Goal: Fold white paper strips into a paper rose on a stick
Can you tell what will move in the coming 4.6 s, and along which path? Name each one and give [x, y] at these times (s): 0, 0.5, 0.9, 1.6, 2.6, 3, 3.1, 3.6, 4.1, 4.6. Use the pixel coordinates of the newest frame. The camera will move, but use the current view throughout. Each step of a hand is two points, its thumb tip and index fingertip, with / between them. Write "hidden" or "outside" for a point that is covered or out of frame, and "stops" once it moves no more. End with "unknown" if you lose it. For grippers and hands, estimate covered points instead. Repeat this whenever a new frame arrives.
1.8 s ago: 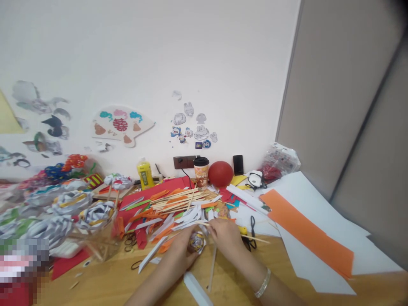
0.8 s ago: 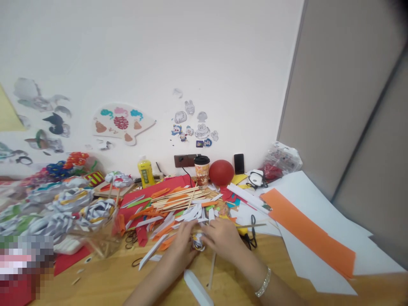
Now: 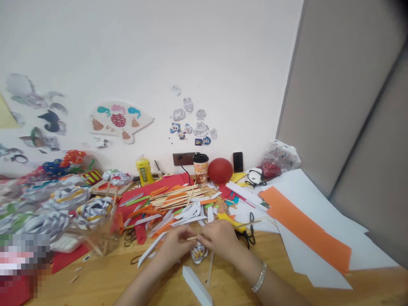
thin wooden stick: [224, 229] [228, 229] [229, 227] [231, 233] [233, 236] [232, 231] [233, 230] [233, 233] [230, 235] [232, 232]
left hand: [197, 239]/[196, 240] [198, 239]/[197, 243] [194, 236]/[195, 237] [191, 243]/[198, 246] [190, 245]/[199, 246] [190, 237]/[191, 243] [191, 236]/[192, 243] [193, 238]/[195, 243] [194, 238]/[191, 245] [190, 244]/[190, 251]
right hand: [200, 237]/[204, 239] [203, 235]/[204, 236] [207, 232]/[208, 235] [206, 235]/[211, 239] [209, 235]/[212, 241] [208, 232]/[211, 237] [207, 234]/[210, 237] [201, 238]/[209, 235] [200, 242]/[208, 239] [197, 244]/[207, 239]

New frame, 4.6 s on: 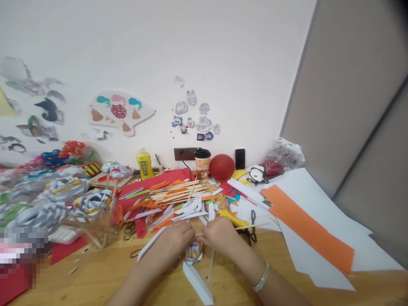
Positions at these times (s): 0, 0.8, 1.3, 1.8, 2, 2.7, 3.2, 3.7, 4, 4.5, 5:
white and yellow paper rose: [194, 250] [196, 250] [196, 248] [195, 244] [194, 243] [193, 230] stops
thin wooden stick: [233, 229] [235, 232] [236, 233] [240, 233] [240, 232] [228, 236] [230, 232] stops
left hand: [191, 239]/[190, 246] [189, 243]/[194, 246] [189, 243]/[193, 245] [185, 237]/[190, 240] [183, 238]/[190, 241] [187, 224]/[190, 224] [189, 224]/[191, 228] [187, 227]/[191, 225] [184, 233]/[192, 222] [183, 230]/[189, 222] [183, 235]/[191, 221]
right hand: [197, 239]/[207, 235] [201, 235]/[202, 232] [201, 235]/[204, 234] [207, 227]/[210, 227] [208, 226]/[210, 227] [196, 230]/[200, 231] [197, 236]/[198, 228] [197, 237]/[195, 224] [197, 237]/[194, 225] [197, 235]/[197, 229] [197, 232]/[200, 232]

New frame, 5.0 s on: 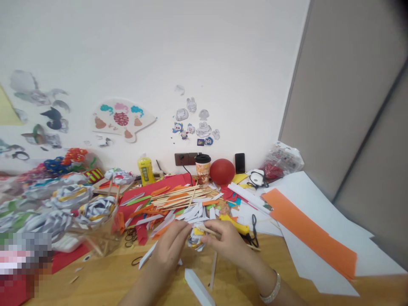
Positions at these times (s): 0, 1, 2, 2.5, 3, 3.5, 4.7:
white and yellow paper rose: [196, 235] [198, 223] [200, 233] [198, 237] stops
thin wooden stick: [229, 237] [230, 238] [242, 223] [238, 226] stops
left hand: [185, 241]/[193, 226] [199, 233]/[195, 214] [201, 244]/[200, 223] [201, 244]/[205, 223] [201, 240]/[208, 226] [197, 236]/[202, 221] [204, 240]/[204, 226]
right hand: [199, 238]/[202, 238] [203, 231]/[200, 219] [225, 240]/[212, 224] [207, 235]/[204, 226] [206, 235]/[204, 226] [206, 230]/[203, 226] [204, 235]/[211, 231]

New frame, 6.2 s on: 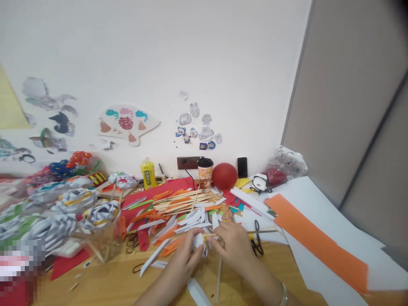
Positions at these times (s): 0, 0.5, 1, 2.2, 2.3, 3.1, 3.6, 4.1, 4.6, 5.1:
white and yellow paper rose: [201, 244] [202, 247] [201, 246] [202, 247] [202, 247] [207, 255] [203, 250] stops
left hand: [203, 244]/[205, 234] [203, 243]/[207, 234] [204, 244]/[207, 236] [204, 244]/[206, 236] [205, 245]/[206, 236] [207, 253]/[211, 245] [207, 249]/[210, 240] stops
right hand: [210, 237]/[216, 239] [209, 238]/[217, 237] [211, 236]/[218, 242] [208, 239]/[211, 243] [208, 239]/[210, 244] [209, 249]/[212, 246] [212, 242]/[211, 245] [212, 241]/[211, 246] [211, 237]/[212, 236] [209, 235]/[214, 240]

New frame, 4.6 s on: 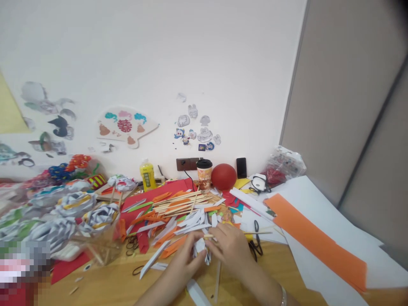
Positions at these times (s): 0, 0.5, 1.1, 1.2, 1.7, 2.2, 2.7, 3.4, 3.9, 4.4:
white and yellow paper rose: [203, 249] [203, 250] [204, 257] [203, 257] [204, 262] [203, 264] [201, 258] [201, 257] [202, 254] [202, 246]
thin wooden stick: [238, 234] [242, 234] [241, 241] [240, 238] [242, 241] [244, 245] [241, 237] [240, 236] [243, 234] [232, 247]
left hand: [206, 250]/[208, 240] [207, 248]/[209, 240] [202, 246]/[203, 257] [202, 247]/[202, 257] [197, 250]/[204, 255] [196, 254]/[204, 256] [192, 255]/[199, 255] [195, 249]/[197, 257] [193, 248]/[198, 251] [192, 244]/[198, 236]
right hand: [210, 238]/[212, 238] [208, 236]/[213, 241] [207, 245]/[210, 245] [207, 245]/[209, 249] [208, 246]/[210, 250] [207, 248]/[208, 250] [210, 240]/[212, 244] [213, 239]/[215, 244] [218, 232]/[219, 236] [208, 237]/[201, 228]

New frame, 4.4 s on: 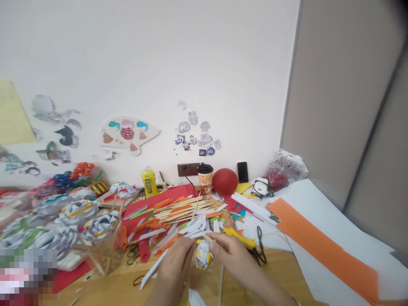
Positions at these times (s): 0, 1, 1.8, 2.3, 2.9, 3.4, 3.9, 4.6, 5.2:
white and yellow paper rose: [203, 254] [203, 257] [206, 258] [206, 258] [206, 257] [210, 250] [202, 247] stops
thin wooden stick: [233, 255] [231, 255] [233, 255] [233, 255] [233, 254] [237, 246] [241, 240] [234, 251] [234, 252]
left hand: [193, 252]/[199, 244] [195, 253]/[202, 250] [197, 254]/[202, 250] [198, 254]/[202, 251] [196, 259]/[204, 247] [202, 272]/[206, 238] [204, 258]/[199, 236] [204, 256]/[207, 234] [203, 253]/[198, 236]
right hand: [209, 245]/[202, 235] [208, 253]/[198, 245] [209, 249]/[201, 249] [210, 250]/[201, 251] [209, 248]/[202, 252] [213, 237]/[204, 238] [218, 228]/[212, 239] [207, 253]/[207, 252] [211, 253]/[209, 253]

